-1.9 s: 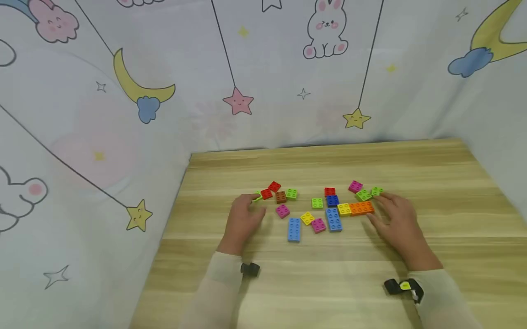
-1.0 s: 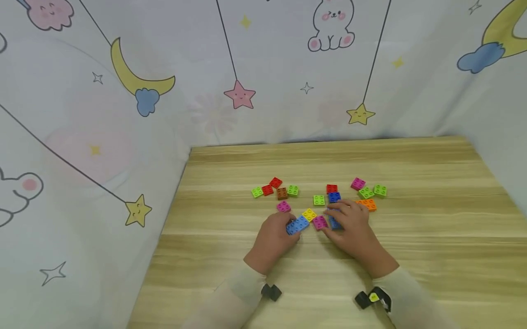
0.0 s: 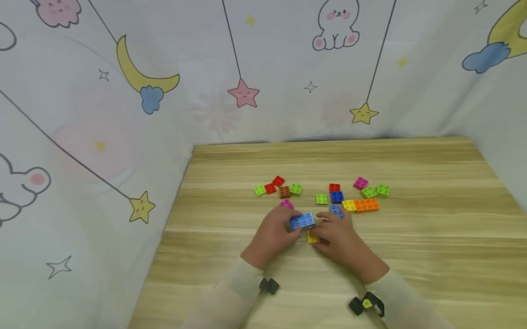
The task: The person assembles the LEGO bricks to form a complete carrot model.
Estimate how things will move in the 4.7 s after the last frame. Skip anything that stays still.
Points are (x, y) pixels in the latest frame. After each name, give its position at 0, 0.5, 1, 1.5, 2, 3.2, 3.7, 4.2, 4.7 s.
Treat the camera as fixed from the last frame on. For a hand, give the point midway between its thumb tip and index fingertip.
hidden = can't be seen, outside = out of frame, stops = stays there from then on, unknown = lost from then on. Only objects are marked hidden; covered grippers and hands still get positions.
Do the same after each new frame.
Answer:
long light blue brick: (302, 221) (312, 237) (314, 239) (314, 239) (314, 239) (316, 240) stops
left hand: (297, 222) (307, 236) (304, 238) (304, 239) (304, 240) (307, 240) stops

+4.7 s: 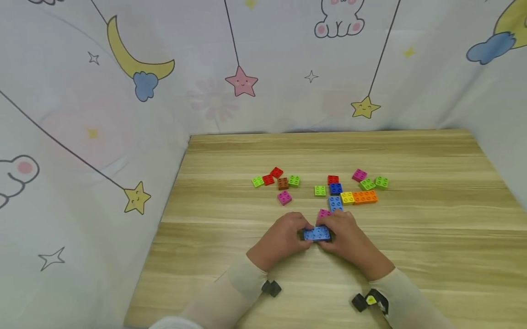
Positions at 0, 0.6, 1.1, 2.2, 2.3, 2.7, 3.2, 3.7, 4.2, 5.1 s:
long orange brick: (365, 196) (365, 196) (365, 196) (365, 196) (365, 196) (365, 196) (365, 199) (367, 199) (345, 212) (326, 226)
right hand: (311, 234) (310, 231) (310, 232) (310, 232) (310, 230) (346, 201) (357, 199) (360, 198) (338, 212) (319, 228)

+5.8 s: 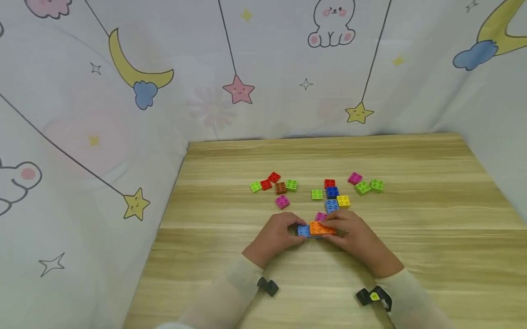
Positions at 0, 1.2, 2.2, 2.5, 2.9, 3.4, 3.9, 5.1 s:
long light blue brick: (332, 207) (332, 207) (332, 207) (336, 208) (336, 209) (333, 208) (321, 198) (305, 232)
left hand: (301, 231) (302, 232) (312, 210) (323, 206) (328, 206) (326, 208) (311, 197) (298, 234)

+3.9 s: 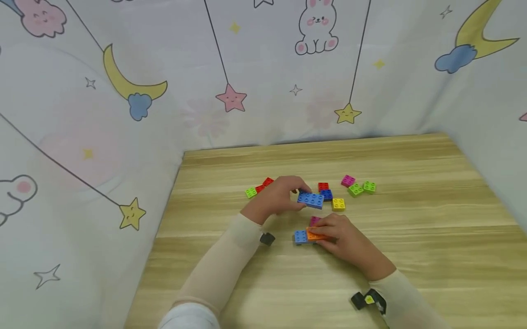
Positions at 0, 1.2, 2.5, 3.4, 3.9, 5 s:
long light blue brick: (310, 199) (296, 234) stops
small yellow square brick: (338, 204) (338, 204) (338, 204) (338, 202) (339, 204) (329, 226)
left hand: (304, 200) (292, 237) (295, 239) stops
right hand: (308, 236) (307, 235) (307, 236) (331, 203) (332, 204) (321, 228)

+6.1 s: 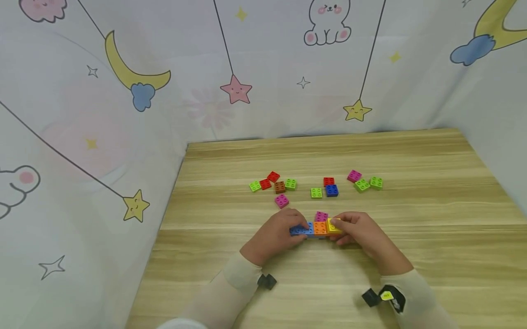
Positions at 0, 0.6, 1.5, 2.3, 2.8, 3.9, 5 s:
small magenta square brick: (282, 200) (282, 200) (281, 201) (281, 198) (290, 221) (294, 223) (295, 224)
left hand: (302, 233) (303, 233) (282, 206) (278, 199) (287, 220) (288, 210) (291, 223)

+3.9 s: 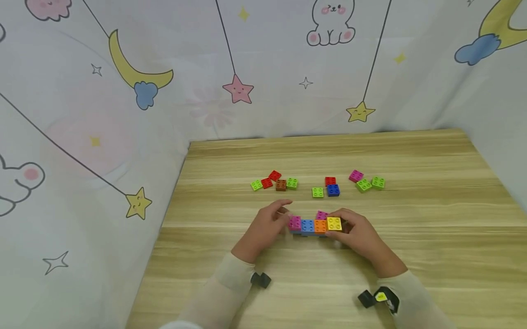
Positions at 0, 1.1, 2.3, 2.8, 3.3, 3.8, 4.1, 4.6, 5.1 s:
small lime green square brick: (364, 185) (364, 185) (364, 185) (364, 184) (362, 185) (324, 214) (312, 223) stops
left hand: (289, 209) (292, 222) (297, 225) stops
right hand: (320, 224) (320, 224) (357, 189) (360, 185) (357, 185) (320, 215) (307, 224) stops

